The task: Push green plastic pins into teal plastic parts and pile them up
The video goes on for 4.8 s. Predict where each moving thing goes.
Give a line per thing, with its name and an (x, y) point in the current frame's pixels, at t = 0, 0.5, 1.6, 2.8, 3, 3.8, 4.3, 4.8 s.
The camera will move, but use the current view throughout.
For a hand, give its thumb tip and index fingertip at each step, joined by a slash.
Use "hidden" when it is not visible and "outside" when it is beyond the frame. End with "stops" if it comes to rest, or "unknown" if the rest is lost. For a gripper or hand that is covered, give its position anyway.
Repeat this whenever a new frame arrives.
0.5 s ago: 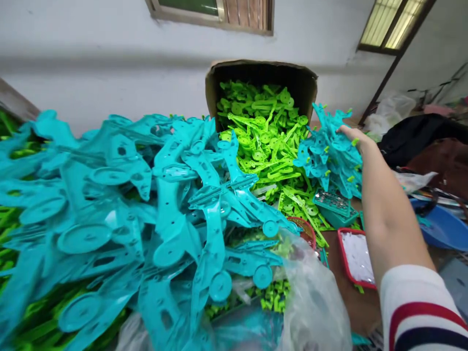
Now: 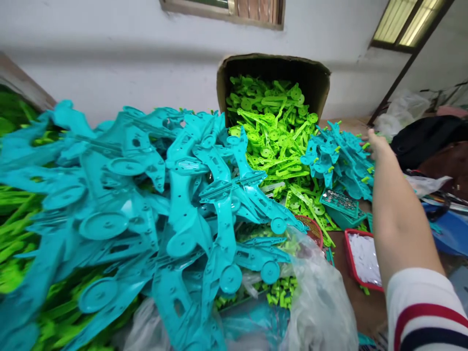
long teal plastic part: hidden hidden (164, 347) outside outside outside outside outside
right hand: (371, 129)/(360, 145) (350, 146)/(346, 141) (186, 317)/(218, 284) outside outside outside outside outside

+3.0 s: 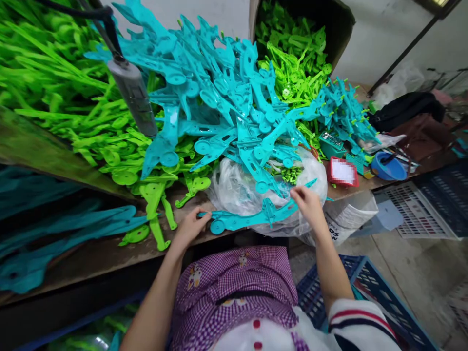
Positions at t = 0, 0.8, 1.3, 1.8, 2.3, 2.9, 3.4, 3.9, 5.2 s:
long teal plastic part: (265, 214) (261, 213) (259, 215) (260, 217) (259, 215) (259, 217) (239, 228) stops
small green plastic pin: hidden (211, 215) (210, 218) (211, 219) (208, 219) (211, 221) (195, 230) stops
small green plastic pin: hidden hidden hidden hidden hidden hidden (289, 173) (289, 194) (293, 173)
left hand: (213, 214)/(210, 216) (212, 214)/(207, 213) (215, 215)/(208, 216) (215, 215)/(208, 215) (211, 215)/(205, 215) (227, 219)/(220, 207) (264, 225)/(270, 212) stops
right hand: (292, 195)/(289, 196) (220, 219)/(219, 217) (216, 220)/(212, 217) (218, 221)/(214, 218) (222, 225)/(215, 216) (286, 181)/(288, 180) (289, 177)/(287, 172) (288, 197)/(286, 195) (293, 179)/(290, 174)

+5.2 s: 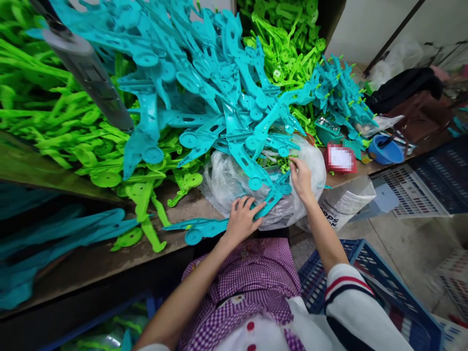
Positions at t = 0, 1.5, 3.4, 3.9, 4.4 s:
long teal plastic part: (233, 220) (232, 220) (344, 88) hidden hidden
long teal plastic part: (278, 110) (278, 110) (278, 110) (278, 110) (273, 139)
small green plastic pin: (290, 163) (280, 177) hidden hidden hidden
right hand: (289, 169)/(286, 164) (280, 183)/(278, 184) (347, 97)/(352, 94) (342, 100)/(343, 94) (275, 147)/(274, 144)

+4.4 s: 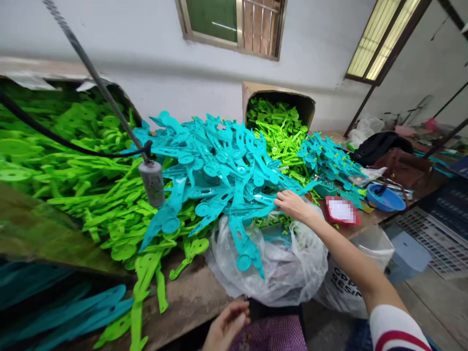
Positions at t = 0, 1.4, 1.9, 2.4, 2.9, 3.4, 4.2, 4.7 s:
long teal plastic part: (274, 202) (272, 278) (272, 276) (261, 280) (259, 279) (238, 294) stops
small green plastic pin: hidden hidden (223, 244) (209, 281) (204, 283) (186, 299) (164, 315) (165, 313)
left hand: (244, 312)/(248, 305) (217, 281)/(223, 285) (215, 277)/(222, 274) (198, 277)/(210, 273) (197, 278)/(210, 270) (177, 294)/(193, 285) (139, 311)/(165, 300) (133, 309)/(164, 296)
right hand: (277, 207)/(276, 204) (286, 229)/(284, 226) (224, 250)/(222, 243) (210, 282)/(208, 278) (209, 289)/(206, 287) (243, 278)/(238, 266) (289, 227)/(288, 224) (286, 250)/(284, 248)

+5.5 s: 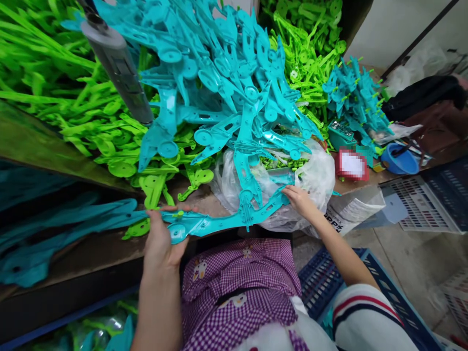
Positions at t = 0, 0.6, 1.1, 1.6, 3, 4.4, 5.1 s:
long teal plastic part: (245, 215) (242, 221) (375, 99) (359, 89) hidden hidden hidden
long teal plastic part: (244, 148) (244, 148) (244, 148) (244, 148) (242, 199) (218, 209) (216, 208)
small green plastic pin: (179, 214) (144, 221) (404, 13) hidden hidden hidden hidden
small green plastic pin: (285, 188) (297, 190) hidden hidden hidden hidden hidden
small green plastic pin: hidden hidden hidden hidden (307, 202) (266, 194) (269, 195)
left hand: (150, 209)/(176, 207) (113, 218)/(148, 212) (217, 213)/(219, 204) (223, 225)/(220, 220) (259, 220)/(251, 209) (244, 213)/(239, 207) (242, 211)/(235, 202)
right hand: (287, 194)/(280, 191) (295, 200)/(290, 188) (367, 159)/(357, 168) (374, 91)/(379, 91) (309, 200)/(303, 195) (264, 194)/(264, 196) (268, 196)/(266, 193)

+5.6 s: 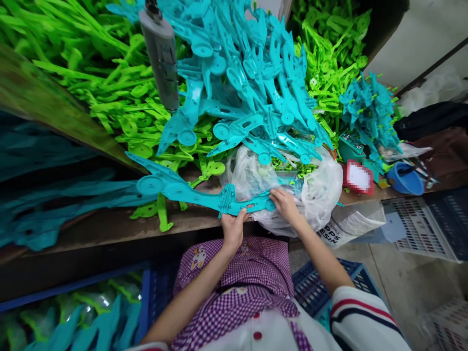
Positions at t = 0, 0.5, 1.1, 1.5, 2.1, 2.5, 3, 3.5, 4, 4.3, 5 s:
long teal plastic part: (223, 201) (224, 201) (224, 201) (224, 202) (224, 201) (224, 203) (223, 205) (249, 207) (253, 214) (256, 217) (247, 219)
left hand: (248, 208)/(242, 199) (248, 207)/(241, 198) (247, 207)/(239, 198) (247, 208)/(242, 200) (247, 208)/(242, 202) (247, 207)/(243, 202) (247, 211)/(240, 202) (190, 210)/(197, 199) (204, 192)/(196, 179) (205, 204)/(190, 185) (205, 212)/(190, 194)
right hand: (271, 197)/(266, 194) (285, 195)/(282, 187) (274, 197)/(275, 197) (272, 198)/(271, 196) (276, 196)/(273, 193) (272, 198)/(270, 196) (269, 214)/(272, 195) (290, 218)/(289, 211) (300, 196)/(296, 189) (293, 181)/(293, 181) (202, 203)/(201, 198)

